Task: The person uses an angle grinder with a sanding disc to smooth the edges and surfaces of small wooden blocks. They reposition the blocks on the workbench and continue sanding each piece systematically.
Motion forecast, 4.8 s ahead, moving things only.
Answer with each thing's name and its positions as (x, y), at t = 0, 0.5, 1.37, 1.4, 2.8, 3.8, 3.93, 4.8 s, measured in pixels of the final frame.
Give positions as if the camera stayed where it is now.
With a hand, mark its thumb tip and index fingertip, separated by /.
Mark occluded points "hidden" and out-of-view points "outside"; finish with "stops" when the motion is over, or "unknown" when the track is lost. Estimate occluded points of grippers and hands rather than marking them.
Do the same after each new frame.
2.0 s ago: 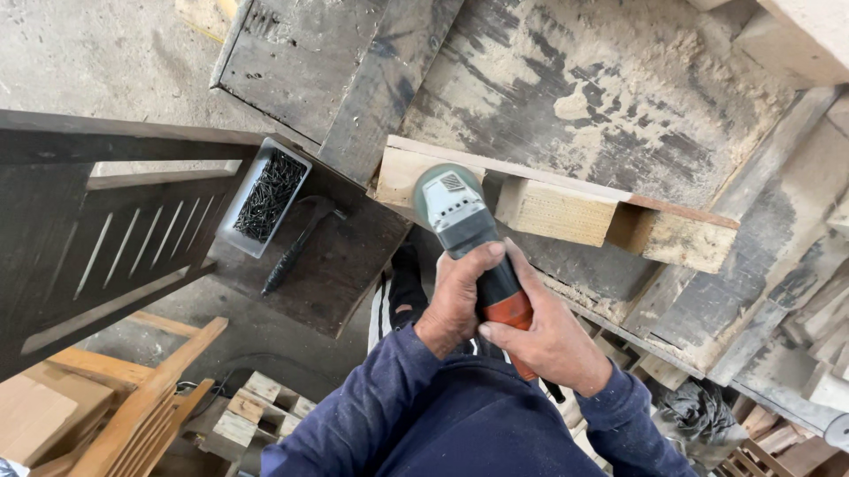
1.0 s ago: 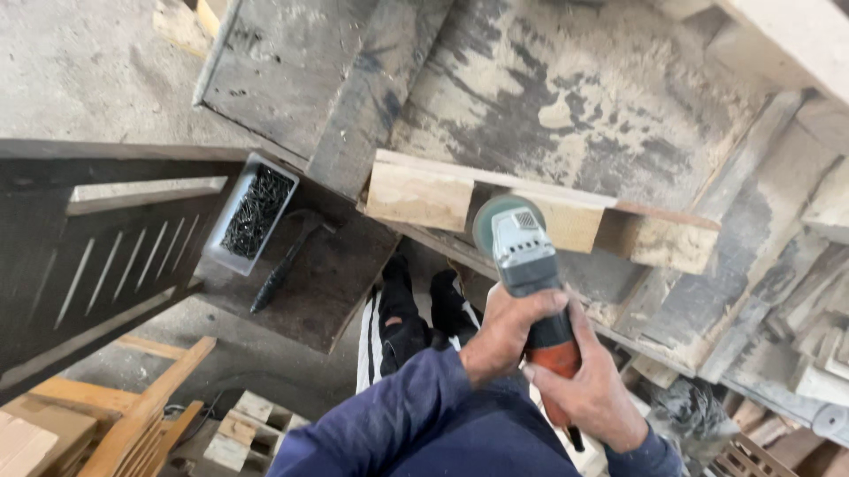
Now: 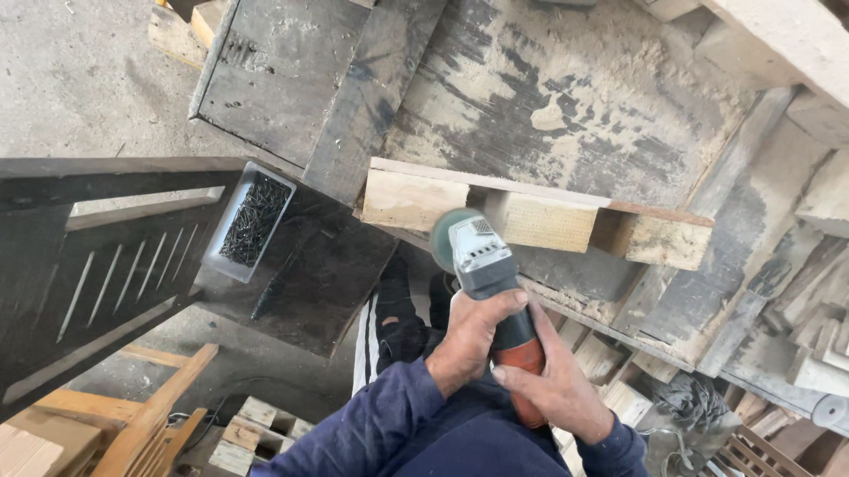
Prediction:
angle grinder with sanding disc: (494, 294) (471, 277) (486, 267) (486, 267) (458, 306) (428, 305) (415, 308) (503, 309)
left hand: (519, 291)/(519, 279) (494, 278)/(496, 270) (506, 275)/(507, 269) (506, 273)/(507, 266) (479, 310)/(479, 296) (444, 309)/(448, 297) (434, 311)/(439, 296) (524, 317)/(524, 305)
right hand: (495, 365)/(518, 288) (477, 352)/(500, 271) (489, 348)/(513, 272) (490, 346)/(513, 270) (476, 381)/(489, 293) (446, 380)/(455, 290) (439, 381)/(444, 289) (502, 381)/(526, 306)

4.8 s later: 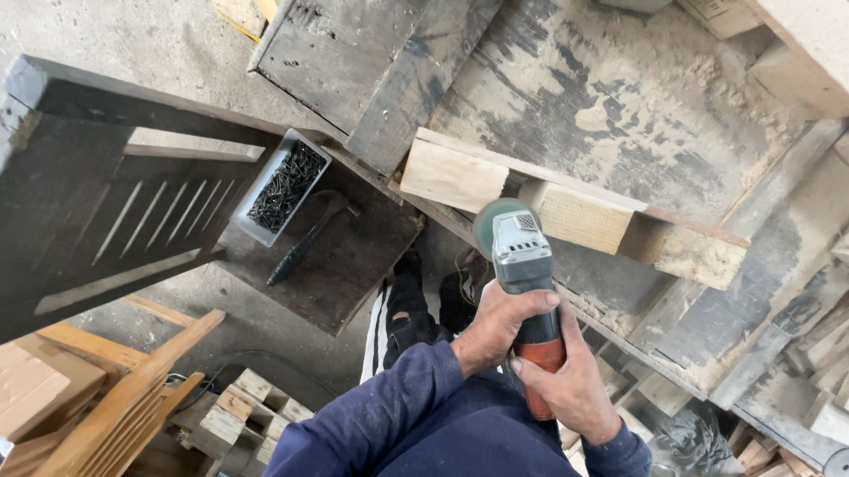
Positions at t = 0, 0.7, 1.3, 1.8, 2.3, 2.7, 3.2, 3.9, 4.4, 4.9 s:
angle grinder with sanding disc: (527, 288) (457, 267) (524, 281) (488, 263) (531, 273) (444, 230) (500, 229) (575, 277) (619, 291) (561, 254)
left hand: (550, 294)/(549, 286) (478, 269)/(480, 259) (545, 290)/(549, 283) (507, 266)/(513, 260) (552, 279)/(555, 277) (458, 228)/(468, 230) (520, 234)/(524, 236) (600, 283)/(599, 277) (648, 305)/(641, 303) (582, 262)/(579, 260)
right hand: (515, 360)/(549, 292) (463, 345)/(488, 266) (514, 355)/(553, 288) (488, 337)/(522, 264) (516, 345)/(562, 278) (444, 306)/(475, 224) (488, 303)/(531, 232) (560, 344)/(602, 286) (595, 355)/(643, 307) (543, 323)/(589, 261)

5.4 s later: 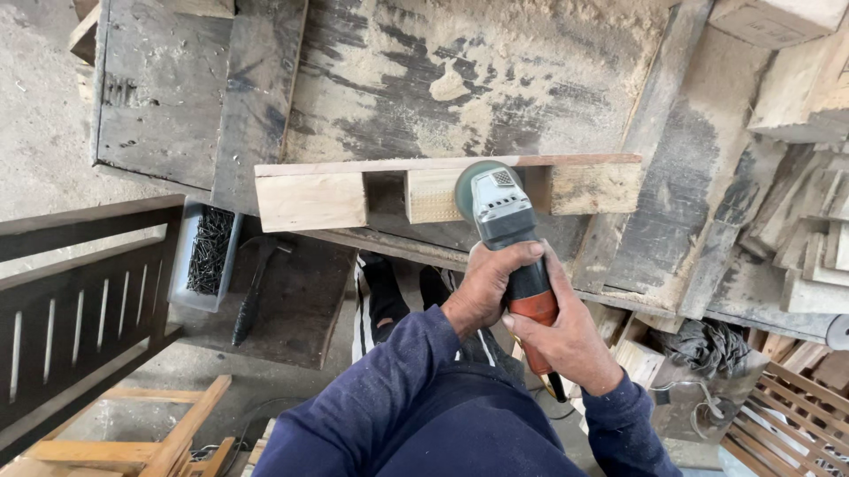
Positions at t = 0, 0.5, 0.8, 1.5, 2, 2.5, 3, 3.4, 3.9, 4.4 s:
angle grinder with sanding disc: (512, 245) (550, 243) (509, 265) (489, 292) (526, 288) (518, 278) (474, 265) (504, 272) (541, 269) (511, 265)
left hand: (533, 249)/(536, 244) (573, 249)/(575, 246) (534, 277)/(533, 270) (511, 295)/(509, 283) (551, 296)/(548, 286) (545, 288)/(544, 281) (494, 268)/(500, 262) (524, 274)/(526, 268) (567, 275)/(563, 267) (534, 272)/(535, 264)
right hand: (509, 317)/(546, 246) (541, 316)/(581, 249) (504, 344)/(529, 272) (492, 361)/(520, 283) (525, 356)/(556, 288) (512, 353)/(546, 280) (484, 341)/(506, 257) (508, 344)/(535, 272) (542, 342)/(570, 271) (510, 339)/(544, 273)

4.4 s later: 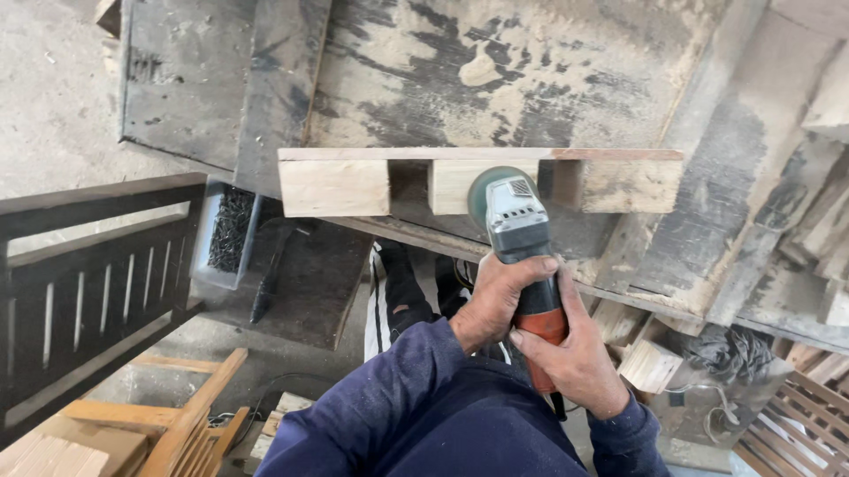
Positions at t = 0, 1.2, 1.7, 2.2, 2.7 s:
angle grinder with sanding disc: (524, 257) (463, 281) (493, 259) (532, 248) (544, 242)
left hand: (549, 266)/(550, 257) (486, 281)/(492, 267) (517, 262)/(518, 254) (550, 249)/(551, 241) (568, 241)/(566, 233)
right hand: (519, 335)/(559, 267) (467, 357)/(493, 269) (498, 338)/(523, 255) (536, 323)/(561, 245) (553, 323)/(571, 243)

